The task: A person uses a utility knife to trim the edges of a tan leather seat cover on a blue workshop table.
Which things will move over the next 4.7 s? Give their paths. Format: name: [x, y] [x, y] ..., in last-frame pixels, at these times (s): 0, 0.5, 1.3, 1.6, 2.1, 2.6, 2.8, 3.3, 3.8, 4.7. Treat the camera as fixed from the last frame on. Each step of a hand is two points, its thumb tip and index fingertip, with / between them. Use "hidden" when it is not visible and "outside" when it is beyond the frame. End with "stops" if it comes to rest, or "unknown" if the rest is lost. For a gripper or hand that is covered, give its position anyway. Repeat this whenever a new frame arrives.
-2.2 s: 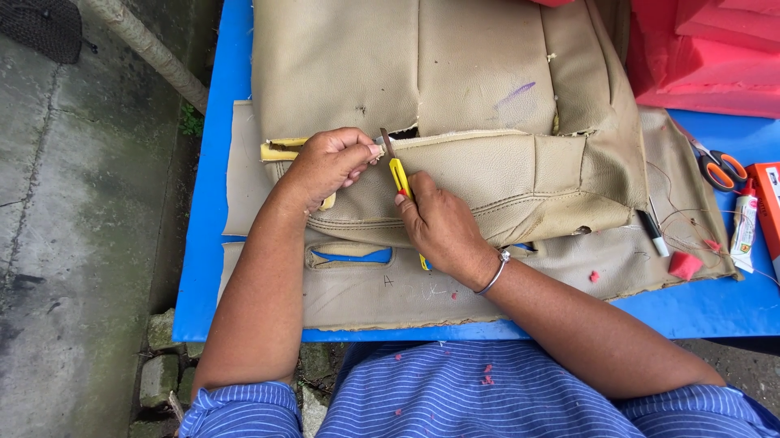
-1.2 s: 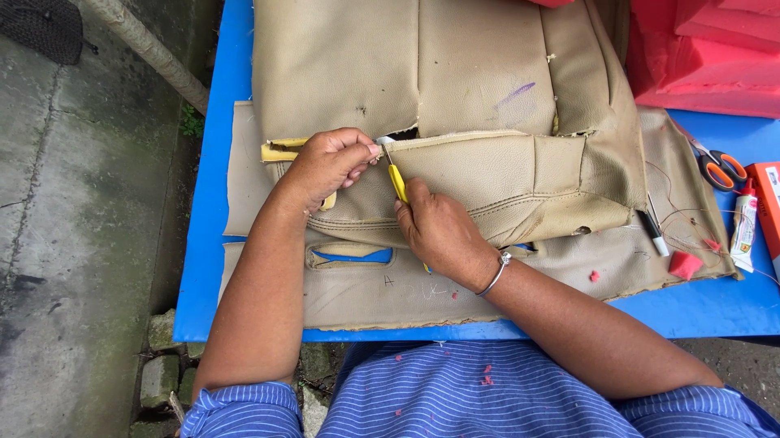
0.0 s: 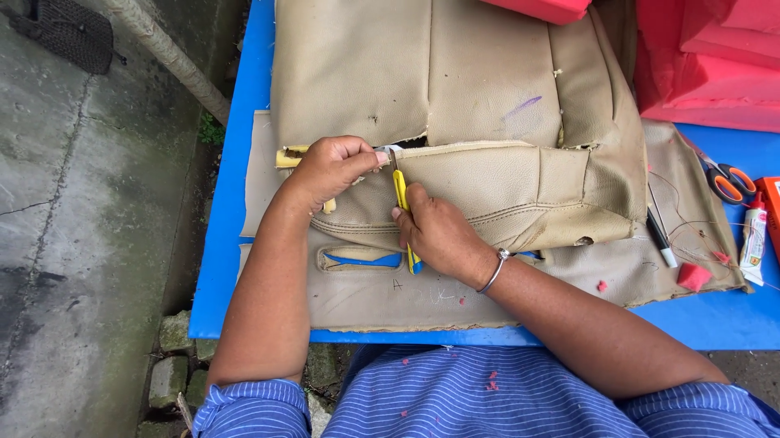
yellow utility knife: [403, 207] [402, 211] [401, 210] [426, 207] [420, 207] [419, 209] [416, 209] [418, 211] [419, 207] [409, 212]
left hand: [382, 157]/[383, 163] [380, 161]/[385, 162] [378, 156]/[381, 161] [403, 156]/[405, 163] [398, 151]/[403, 158] [400, 152]/[403, 158] [398, 154]/[401, 159] [384, 148]/[387, 153] [391, 157]/[396, 159] [388, 154]/[391, 161]
right hand: [396, 206]/[403, 212] [398, 209]/[404, 214] [399, 206]/[405, 212] [423, 202]/[429, 208] [416, 203]/[423, 209] [414, 203]/[419, 209] [413, 202]/[417, 208] [414, 203]/[417, 209] [414, 199]/[418, 206] [404, 205]/[410, 213]

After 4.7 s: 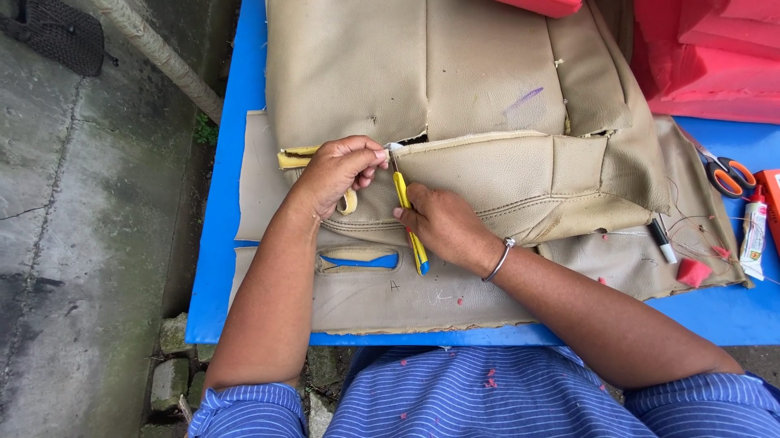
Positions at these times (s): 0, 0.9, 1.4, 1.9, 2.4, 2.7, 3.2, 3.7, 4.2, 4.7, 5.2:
yellow utility knife: [407, 212] [430, 205] [417, 206] [417, 207] [415, 208] [413, 206] [416, 211] [416, 208] [415, 206] [413, 210] [411, 214]
left hand: [385, 154]/[388, 160] [390, 157]/[393, 165] [389, 156]/[392, 167] [390, 156]/[392, 167] [390, 155]/[394, 166] [393, 151]/[396, 163] [381, 151]/[381, 160] [376, 163]/[381, 170] stops
right hand: [402, 205]/[408, 212] [418, 201]/[425, 208] [410, 200]/[415, 206] [407, 203]/[412, 209] [408, 198]/[414, 206] [407, 201]/[410, 207] [407, 208]/[413, 215] [404, 204]/[409, 212] [407, 199]/[411, 207] [403, 204]/[409, 212] [402, 208]/[408, 217]

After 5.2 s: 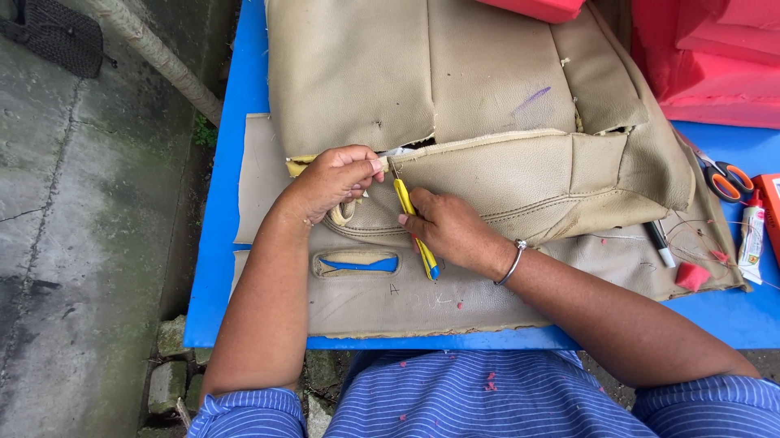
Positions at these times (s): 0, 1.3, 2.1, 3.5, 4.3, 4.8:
yellow utility knife: [411, 218] [393, 217] [414, 206] [407, 213] [400, 217] [434, 138]
left hand: [379, 167]/[379, 177] [374, 166]/[375, 178] [364, 171]/[373, 170] [365, 169]/[366, 182] [360, 157]/[362, 171] [359, 152]/[364, 152]
right hand: [402, 212]/[407, 221] [383, 213]/[386, 222] [403, 206]/[406, 213] [396, 210]/[399, 221] [394, 211]/[399, 221] [434, 150]/[441, 145]

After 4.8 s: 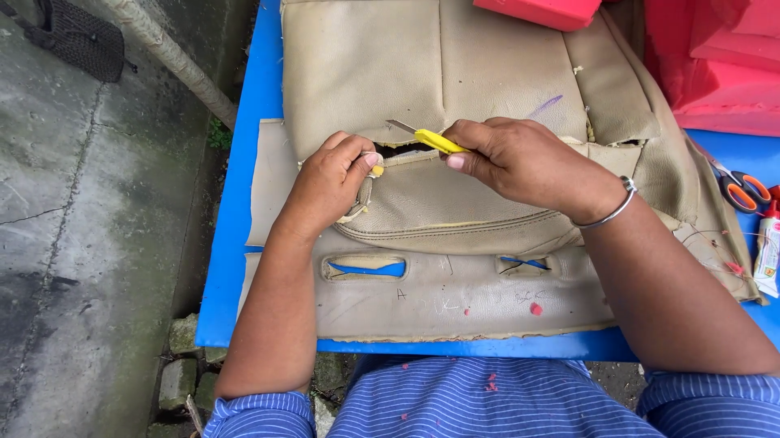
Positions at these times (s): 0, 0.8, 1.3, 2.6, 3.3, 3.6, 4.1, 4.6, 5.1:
yellow utility knife: [446, 145] [420, 147] [403, 137] [393, 142] [389, 135] [418, 73] [460, 169] [419, 227] [409, 231]
left hand: [371, 157]/[376, 158] [373, 155]/[379, 154] [373, 162]/[381, 162] [359, 170]/[359, 168] [357, 177]/[359, 179] [346, 162]/[347, 162] [398, 174]/[399, 171] [378, 178]/[382, 180] [390, 186]/[390, 181]
right hand: [446, 157]/[453, 152] [435, 143]/[413, 134] [419, 134]/[393, 130] [404, 138]/[387, 139] [401, 128]/[387, 128] [432, 84]/[428, 70] [456, 168]/[445, 177] [410, 225]/[415, 218] [408, 221]/[413, 215]

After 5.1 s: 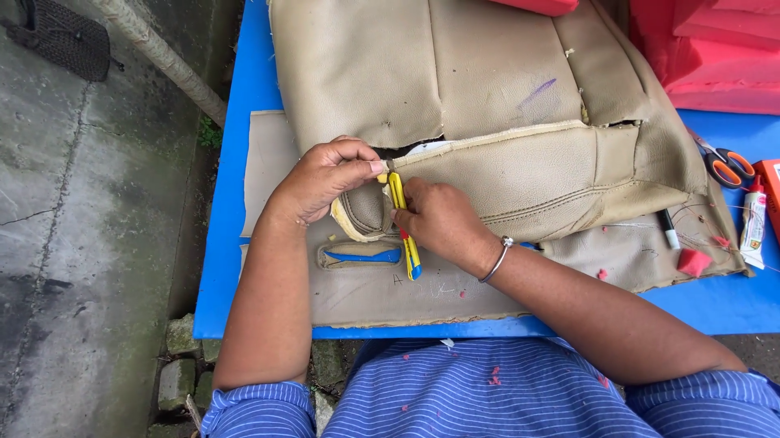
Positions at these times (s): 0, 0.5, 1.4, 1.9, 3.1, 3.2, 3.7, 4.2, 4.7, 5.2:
yellow utility knife: [402, 217] [406, 219] [432, 200] [418, 210] [399, 209] [403, 206] [401, 207] [396, 206] [385, 218] [384, 218]
left hand: [382, 171]/[382, 166] [379, 166]/[378, 163] [371, 153]/[372, 152] [371, 157]/[372, 155] [351, 154]/[356, 152] [349, 154]/[360, 130] [373, 159]/[366, 160] [364, 149]/[360, 154] [374, 155]/[369, 159] [358, 145]/[353, 150]
right hand: [401, 206]/[406, 201] [404, 214]/[412, 208] [433, 211]/[418, 203] [415, 217]/[413, 202] [400, 214]/[407, 199] [401, 209]/[407, 195] [403, 208]/[407, 193] [396, 209]/[399, 199] [381, 219]/[386, 212] [383, 219]/[391, 213]

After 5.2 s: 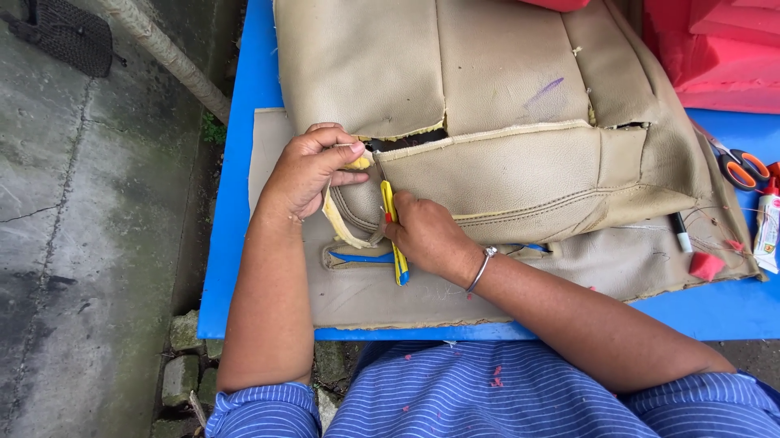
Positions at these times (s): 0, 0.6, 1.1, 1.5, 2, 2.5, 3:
left hand: [365, 146]/[359, 150] [357, 151]/[353, 155] [362, 158]/[359, 156] [330, 151]/[336, 123] [367, 166]/[357, 167] [349, 157]/[354, 155] [360, 155]/[360, 164]

